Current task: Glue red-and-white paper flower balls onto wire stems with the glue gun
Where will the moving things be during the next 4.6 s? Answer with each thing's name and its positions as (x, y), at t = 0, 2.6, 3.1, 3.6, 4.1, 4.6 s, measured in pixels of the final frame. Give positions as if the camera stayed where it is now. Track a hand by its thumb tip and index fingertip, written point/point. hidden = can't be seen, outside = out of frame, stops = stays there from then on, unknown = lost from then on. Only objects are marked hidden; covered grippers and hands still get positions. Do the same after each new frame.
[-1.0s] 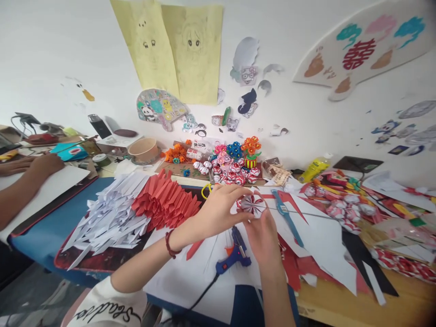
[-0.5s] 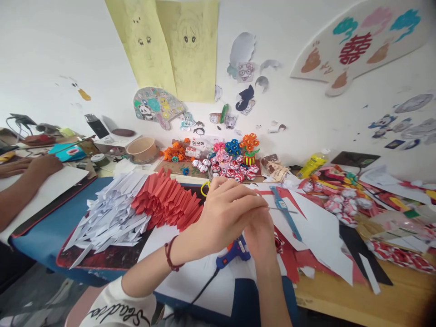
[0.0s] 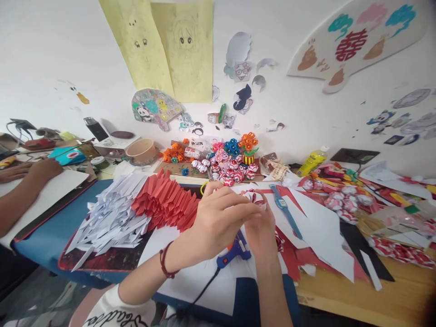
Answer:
red-and-white paper flower ball on a stem: (253, 199) (188, 162) stops
red-and-white paper flower ball: (278, 241) (278, 241) (278, 241) (278, 241) (274, 242) (273, 248)
left hand: (251, 209)/(263, 212) (190, 149)/(186, 146) (183, 142)/(174, 136) (230, 250)/(219, 258) (221, 255)/(220, 263) (221, 261)/(220, 267)

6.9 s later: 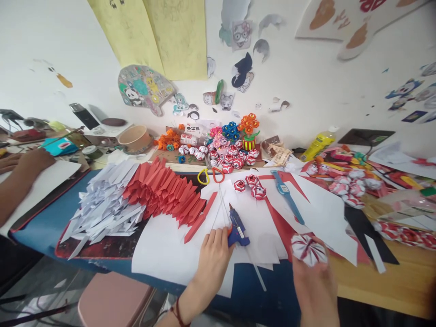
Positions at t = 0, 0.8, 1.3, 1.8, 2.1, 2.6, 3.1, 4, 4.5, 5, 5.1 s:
red-and-white paper flower ball: (309, 249) (250, 223) stops
blue hot glue gun: (237, 231) (191, 226) (198, 213) (198, 214) (199, 216) (192, 215) (226, 224) stops
thin wire stem: hidden (230, 223) (230, 223) (229, 221) (230, 220) (232, 228) (246, 222) (273, 212) stops
left hand: (232, 241)/(228, 230) (184, 241)/(188, 260) (190, 223)/(197, 246) (190, 225)/(196, 246) (191, 228)/(198, 250) (185, 227)/(195, 245) (219, 226)/(214, 250) (215, 224)/(222, 238) (216, 225)/(220, 241) (217, 227)/(218, 247) (218, 228)/(217, 248)
right hand: (320, 258)/(309, 233) (245, 224)/(254, 212) (227, 231)/(228, 232) (232, 236)/(229, 240) (234, 237)/(231, 241) (239, 266)/(239, 271) unknown

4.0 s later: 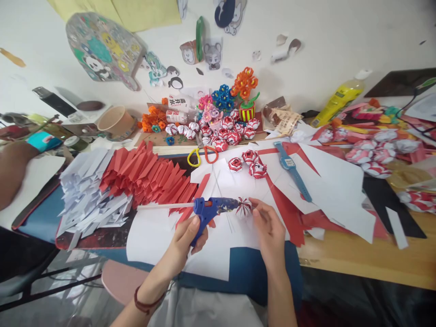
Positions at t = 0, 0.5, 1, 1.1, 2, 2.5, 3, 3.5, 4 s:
blue hot glue gun: (209, 210) (209, 211) (210, 211) (210, 212) (209, 211) (205, 211) (205, 212) (218, 224) (225, 241)
left hand: (199, 215)/(211, 228) (200, 216)/(209, 230) (201, 218)/(205, 237) (202, 219)/(205, 238) (201, 216)/(207, 234) (197, 214)/(203, 232) (197, 216)/(205, 233) (204, 236)/(208, 246) (206, 257)/(212, 236)
right hand: (255, 210)/(254, 212) (255, 214)/(255, 214) (255, 215)/(255, 214) (255, 216)/(254, 214) (252, 217)/(252, 215) stops

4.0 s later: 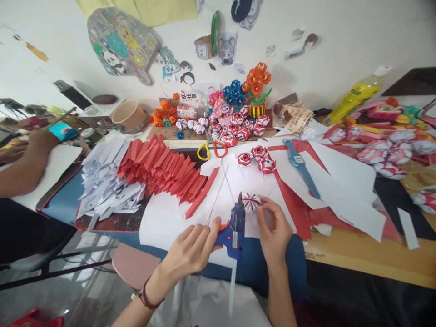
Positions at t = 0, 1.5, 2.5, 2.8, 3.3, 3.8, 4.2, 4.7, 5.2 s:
blue hot glue gun: (234, 229) (184, 220) (224, 189) (217, 176) (220, 188) (220, 201) (234, 192) stops
thin wire stem: (274, 189) (293, 194) (293, 194) (294, 192) (294, 193) (300, 194) (322, 197) (320, 192) (322, 192)
left hand: (216, 242)/(222, 223) (177, 236)/(167, 224) (218, 200)/(212, 188) (217, 185)/(208, 178) (219, 200)/(212, 190) (216, 214)/(210, 201) (229, 205)/(224, 193) (231, 206)/(226, 189) (228, 210)/(223, 190)
right hand: (259, 209)/(260, 209) (273, 215)/(279, 213) (276, 214)/(279, 212) (276, 213)/(279, 212) (276, 213)/(280, 212) (278, 212)/(280, 212) (288, 216)/(290, 216) (284, 215)/(285, 215) (284, 216)/(285, 216)

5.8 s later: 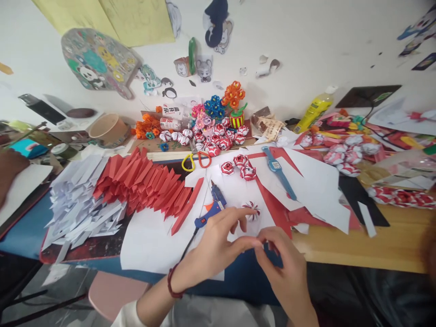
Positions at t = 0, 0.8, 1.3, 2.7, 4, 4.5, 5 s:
thin wire stem: (267, 208) (218, 229) (221, 233) (236, 254) (254, 255) (241, 221) (227, 183)
left hand: (261, 241)/(255, 221) (247, 211)/(253, 213) (245, 212)/(253, 215) (239, 221)/(250, 222) (246, 217)/(255, 221) (251, 211)/(253, 213) (239, 203)/(238, 210)
right hand: (258, 241)/(258, 245) (248, 215)/(255, 200) (246, 216)/(254, 200) (244, 218)/(251, 202) (244, 218)/(250, 202) (244, 217)/(252, 200) (242, 232)/(257, 204)

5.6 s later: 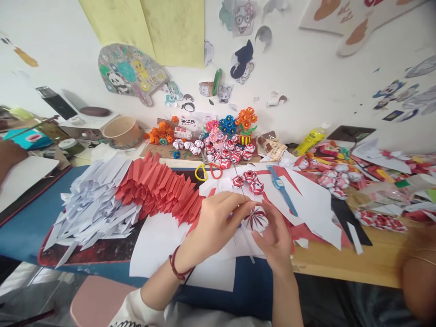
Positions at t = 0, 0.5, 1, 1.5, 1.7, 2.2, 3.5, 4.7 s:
red-and-white paper flower ball: (255, 218) (253, 206) (257, 211) (253, 215) (253, 210) (248, 201) stops
thin wire stem: (238, 180) (245, 174) (257, 173) (263, 151) (258, 149) (243, 157) (289, 177) (283, 199)
left hand: (254, 204)/(252, 210) (254, 188)/(252, 190) (263, 205)/(255, 191) (234, 201)/(240, 199) (233, 202)/(237, 197) (245, 210)/(232, 185) (245, 187)/(252, 186) (236, 206)/(239, 191)
right hand: (252, 227)/(261, 202) (253, 214)/(254, 192) (263, 219)/(255, 193) (263, 223)/(251, 195) (261, 219)/(251, 193) (248, 212)/(254, 189) (242, 213)/(247, 192) (251, 213)/(249, 190)

